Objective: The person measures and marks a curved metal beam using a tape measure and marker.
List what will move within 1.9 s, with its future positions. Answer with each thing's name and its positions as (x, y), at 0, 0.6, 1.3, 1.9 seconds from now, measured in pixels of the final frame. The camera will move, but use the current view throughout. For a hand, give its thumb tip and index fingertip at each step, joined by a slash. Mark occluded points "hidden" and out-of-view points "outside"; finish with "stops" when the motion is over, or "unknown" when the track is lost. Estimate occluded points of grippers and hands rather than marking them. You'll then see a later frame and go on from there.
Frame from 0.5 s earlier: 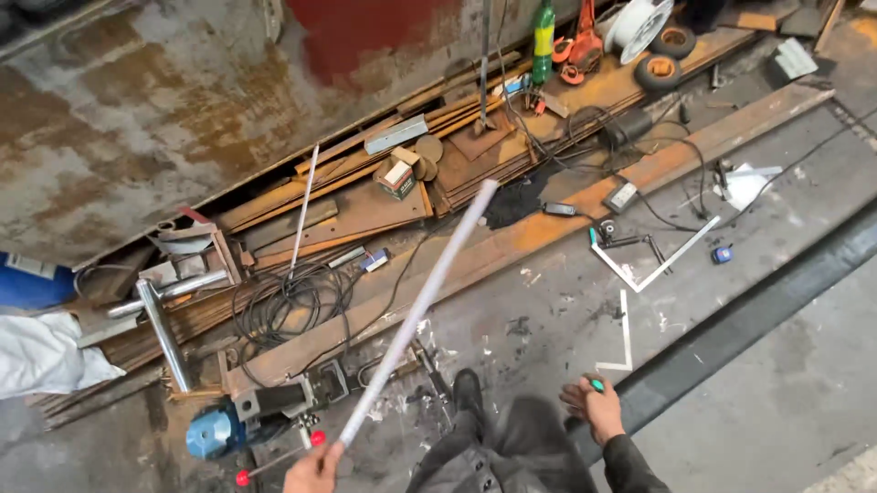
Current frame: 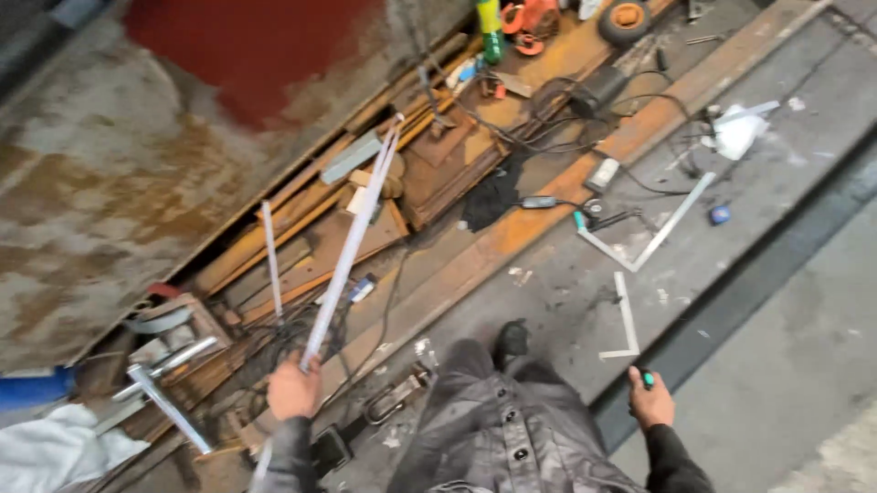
long white plastic strips: (336, 290) (304, 160) (369, 128) (369, 128)
green marker: (647, 378) (628, 424) (500, 261) (514, 238)
left hand: (318, 358)/(303, 352) (316, 164)/(297, 130) (496, 267)/(497, 253) (514, 245)/(511, 233)
right hand: (632, 369)/(636, 376) (610, 416)/(624, 426) (515, 275)/(516, 277) (624, 366)/(619, 369)

